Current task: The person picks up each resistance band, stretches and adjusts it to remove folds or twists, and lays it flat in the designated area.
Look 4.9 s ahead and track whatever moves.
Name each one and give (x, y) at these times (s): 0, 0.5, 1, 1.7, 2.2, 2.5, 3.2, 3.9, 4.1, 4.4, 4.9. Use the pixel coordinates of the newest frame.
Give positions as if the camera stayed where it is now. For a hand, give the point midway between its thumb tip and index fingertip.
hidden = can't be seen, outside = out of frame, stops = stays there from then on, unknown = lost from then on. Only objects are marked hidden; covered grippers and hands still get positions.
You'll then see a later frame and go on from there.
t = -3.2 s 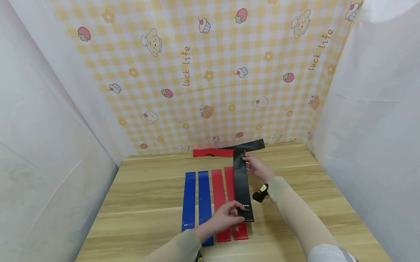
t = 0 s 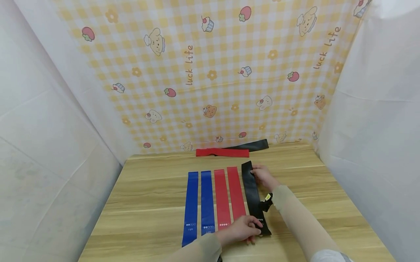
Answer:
black resistance band: (253, 196) (253, 196) (253, 196) (252, 196) (252, 198) (252, 198) (250, 196) (250, 184) stops
left hand: (261, 233) (262, 234) (261, 235) (261, 234) (261, 236) (261, 234) (241, 211) (236, 204) (233, 196) (226, 180) (216, 166)
right hand: (250, 170) (250, 170) (249, 171) (249, 168) (250, 166) (251, 165) (246, 165) (242, 160) (242, 160) (240, 159) (230, 154)

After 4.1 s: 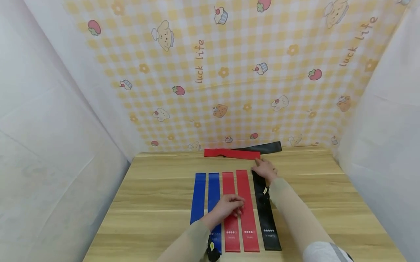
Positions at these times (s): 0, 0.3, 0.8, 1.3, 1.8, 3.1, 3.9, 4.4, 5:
red resistance band: (232, 154) (232, 154) (225, 152) (221, 156) (215, 160) (227, 167) (238, 193) (243, 198) (242, 204)
left hand: (243, 203) (235, 186) (225, 170) (214, 167) (209, 167) (212, 181) (212, 204) (207, 207) (203, 204)
right hand: (252, 163) (251, 162) (240, 156) (217, 172) (214, 174) (237, 151) (261, 174) (268, 186) (271, 200)

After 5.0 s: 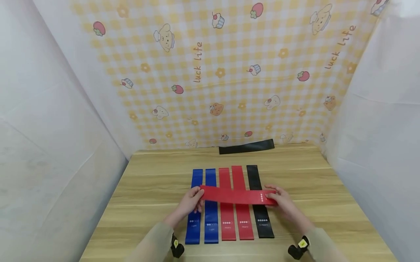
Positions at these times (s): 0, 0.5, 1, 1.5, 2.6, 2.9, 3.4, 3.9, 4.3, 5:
red resistance band: (238, 196) (239, 195) (242, 193) (245, 191) (252, 189) (255, 190) (259, 192) (263, 193) (267, 193) (271, 194)
left hand: (201, 196) (203, 189) (208, 180) (212, 171) (222, 167) (225, 165) (233, 164) (240, 164) (245, 164) (253, 164)
right hand: (264, 193) (267, 196) (270, 196) (274, 201) (277, 209) (278, 211) (281, 217) (281, 220) (283, 223) (285, 225)

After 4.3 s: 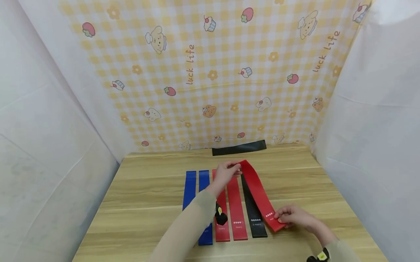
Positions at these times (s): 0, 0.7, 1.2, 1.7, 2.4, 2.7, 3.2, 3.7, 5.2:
red resistance band: (259, 193) (265, 194) (266, 193) (268, 194) (269, 195) (269, 195) (271, 199) (272, 201) (272, 196)
left hand: (238, 165) (245, 164) (251, 165) (255, 167) (257, 170) (257, 173) (258, 180) (260, 190) (260, 193)
right hand: (275, 221) (277, 224) (277, 226) (277, 227) stops

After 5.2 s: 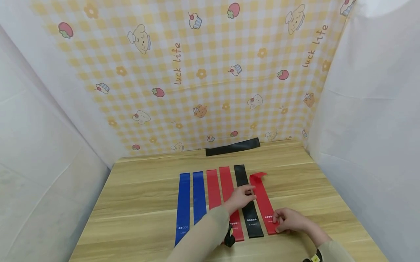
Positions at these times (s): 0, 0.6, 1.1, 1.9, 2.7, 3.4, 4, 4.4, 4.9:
red resistance band: (263, 199) (261, 198) (247, 168) stops
black resistance band: (233, 148) (233, 148) (233, 148) (233, 148) (233, 148) (230, 152) (224, 157) (225, 157) (217, 157)
left hand: (255, 193) (247, 189) (221, 175) (201, 172) (200, 170) (198, 163) (200, 162) (204, 160) (201, 164)
right hand: (273, 229) (273, 226) (249, 195) (208, 166) (202, 162) (203, 158) (201, 162) (215, 158) (221, 149)

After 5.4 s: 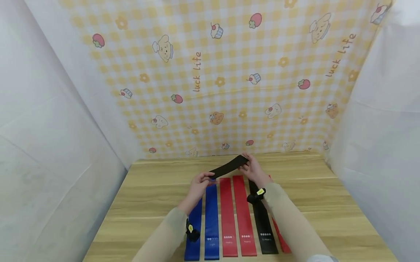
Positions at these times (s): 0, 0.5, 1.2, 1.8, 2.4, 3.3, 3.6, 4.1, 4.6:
black resistance band: (228, 167) (229, 174) (231, 187) (229, 194) (229, 195) (227, 196) (225, 195) (228, 198) (228, 197)
left hand: (209, 179) (205, 189) (204, 202) (194, 202) (189, 201) (189, 204) (189, 203) (195, 209) (196, 212)
right hand: (243, 155) (246, 165) (255, 179) (256, 190) (257, 193) (258, 187) (255, 183) (257, 176) (254, 175)

